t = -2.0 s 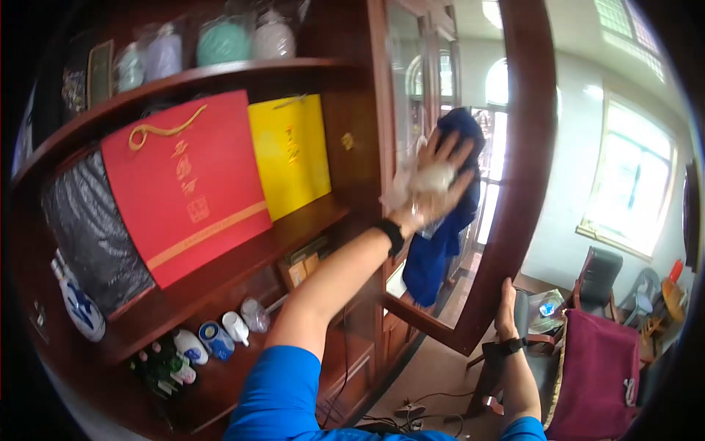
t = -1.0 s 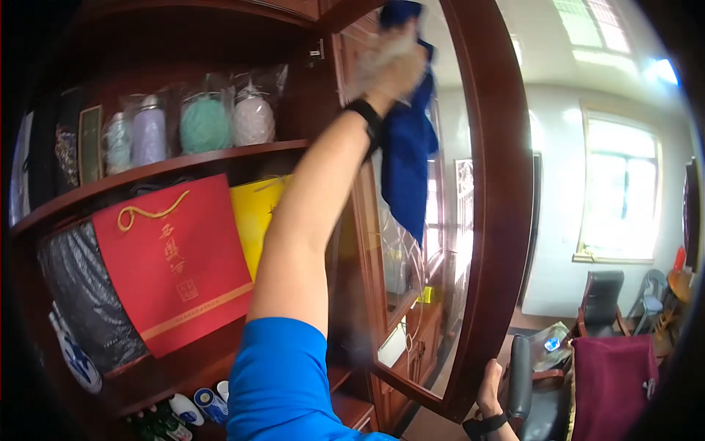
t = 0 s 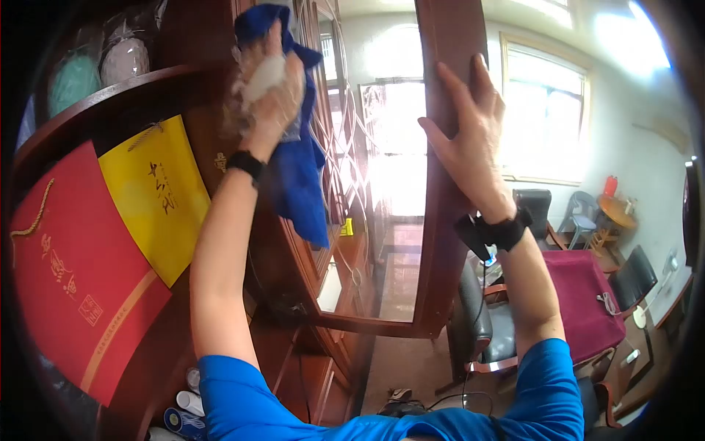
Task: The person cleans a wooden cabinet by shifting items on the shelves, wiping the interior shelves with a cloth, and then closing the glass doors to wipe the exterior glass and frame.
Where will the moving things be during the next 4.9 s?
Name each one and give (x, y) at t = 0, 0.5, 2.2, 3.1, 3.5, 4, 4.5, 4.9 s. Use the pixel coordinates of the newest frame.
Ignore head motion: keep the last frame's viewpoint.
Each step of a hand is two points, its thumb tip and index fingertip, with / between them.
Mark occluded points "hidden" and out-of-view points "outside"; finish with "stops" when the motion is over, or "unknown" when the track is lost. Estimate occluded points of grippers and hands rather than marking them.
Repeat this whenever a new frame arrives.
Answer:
blue cleaning cloth: (291, 132) (365, 78) (301, 243) (402, 342) (404, 376) (307, 401) (248, 430) outside
left hand: (304, 53)/(288, 22) (403, 9)/outside (302, 140)/(269, 96) (420, 344)/(407, 339) (377, 348)/(386, 333) (271, 380)/(283, 355) (222, 434)/(224, 428) unknown
right hand: (433, 119)/(449, 61) (433, 115)/(439, 58) (437, 131)/(445, 77) (428, 131)/(444, 80) (441, 150)/(467, 100) (352, 387)/(345, 387) (255, 403)/(234, 411) outside

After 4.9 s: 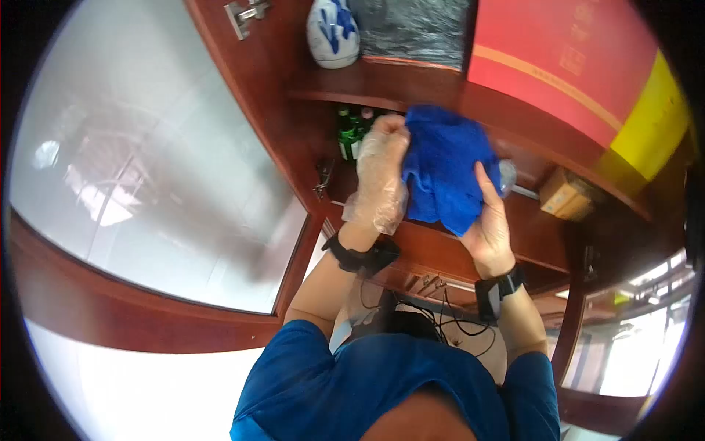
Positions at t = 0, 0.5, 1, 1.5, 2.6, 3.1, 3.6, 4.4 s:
blue cleaning cloth: (446, 168) (362, 151) (339, 105) (199, 118) hidden hidden (236, 286) hidden
wood-framed glass cabinet door: (154, 165) (154, 165) (154, 165) (154, 165) (69, 85) (79, 92) (142, 183) (99, 135)
left hand: (408, 131)/(412, 122) (301, 150)/(297, 135) (200, 221)/(167, 172) unknown
right hand: (481, 162)/(450, 149) (410, 116)/(369, 118) (354, 92)/(338, 72) (179, 213)/(172, 124) unknown

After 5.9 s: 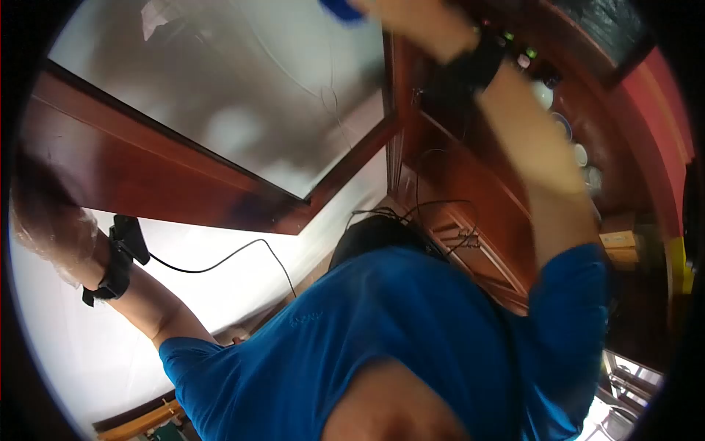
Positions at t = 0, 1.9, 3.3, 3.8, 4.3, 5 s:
blue cleaning cloth: (342, 9) (258, 91) hidden hidden hidden hidden
wood-framed glass cabinet door: (231, 72) outside hidden hidden hidden hidden
right hand: outside (271, 74)/(241, 9) unknown

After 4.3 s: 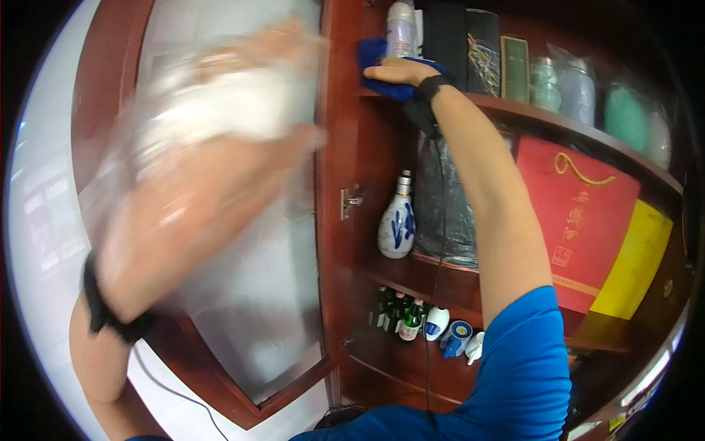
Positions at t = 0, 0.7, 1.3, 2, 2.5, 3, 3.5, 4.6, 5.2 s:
blue cleaning cloth: (388, 71) (457, 82) (497, 89) (560, 104) (485, 85) (660, 155) (678, 168) (543, 102) (444, 84)
left hand: (285, 125)/(313, 48) (425, 77)/(424, 79) (427, 79)/(416, 80) (425, 75)/(421, 79) (421, 70)/(414, 77) (406, 72)/(399, 78) (420, 70)/(413, 82) (507, 85)/(494, 92) (395, 47)/(374, 36)
right hand: (366, 75)/(375, 74) (447, 84)/(454, 88) (522, 106)/(524, 107) (546, 104)/(557, 109) (457, 81)/(463, 83) (661, 150)/(659, 144) (685, 180)/(684, 180) (534, 108)/(530, 103) (396, 82)/(398, 77)

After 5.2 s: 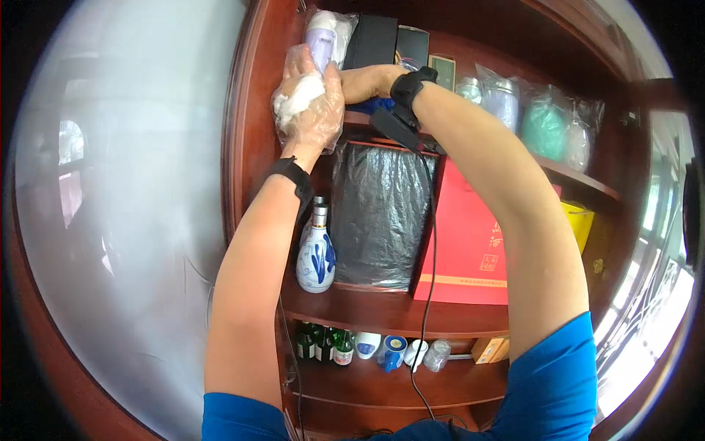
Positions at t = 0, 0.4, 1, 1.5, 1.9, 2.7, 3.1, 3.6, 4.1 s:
blue cleaning cloth: (372, 106) (369, 110) (481, 129) (576, 244) (553, 295) (394, 391) outside outside outside
wood-framed glass cabinet door: (121, 187) (121, 187) (121, 187) (121, 187) (121, 187) (121, 187) (121, 187) (198, 424) outside
left hand: (333, 63)/(307, 46) (334, 63)/(322, 65) (347, 77)/(329, 83) (356, 85)/(324, 92) (344, 80)/(331, 72) (356, 425)/(364, 415) unknown
right hand: (321, 102)/(319, 96) (333, 103)/(324, 97) (511, 140)/(489, 122) (599, 242)/(593, 228) (571, 290)/(563, 280) (408, 381)/(383, 361) (314, 432)/(280, 415) outside outside

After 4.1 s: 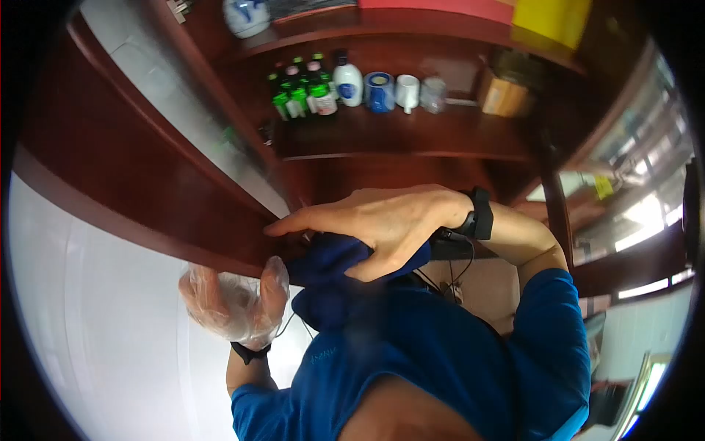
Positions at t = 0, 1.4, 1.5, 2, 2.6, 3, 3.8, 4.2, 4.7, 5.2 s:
blue cleaning cloth: (342, 276) (422, 127) (420, 123) (415, 113) (359, 136) hidden (314, 75) hidden (258, 94) hidden
wood-framed glass cabinet door: (154, 110) (297, 33) (300, 32) (301, 40) outside outside outside outside outside outside
left hand: (265, 255)/(206, 237) (399, 136)/(401, 114) (398, 134)/(401, 112) (388, 137)/(388, 119) (350, 127)/(342, 100) unknown
right hand: (353, 266)/(278, 222) (426, 102)/(425, 87) (425, 97)/(425, 82) (425, 87)/(428, 73) (381, 114)/(368, 107) (415, 19)/(427, 5) outside/(429, 2) outside/(428, 2) (424, 5)/(430, 4) (425, 1)/(419, 2)

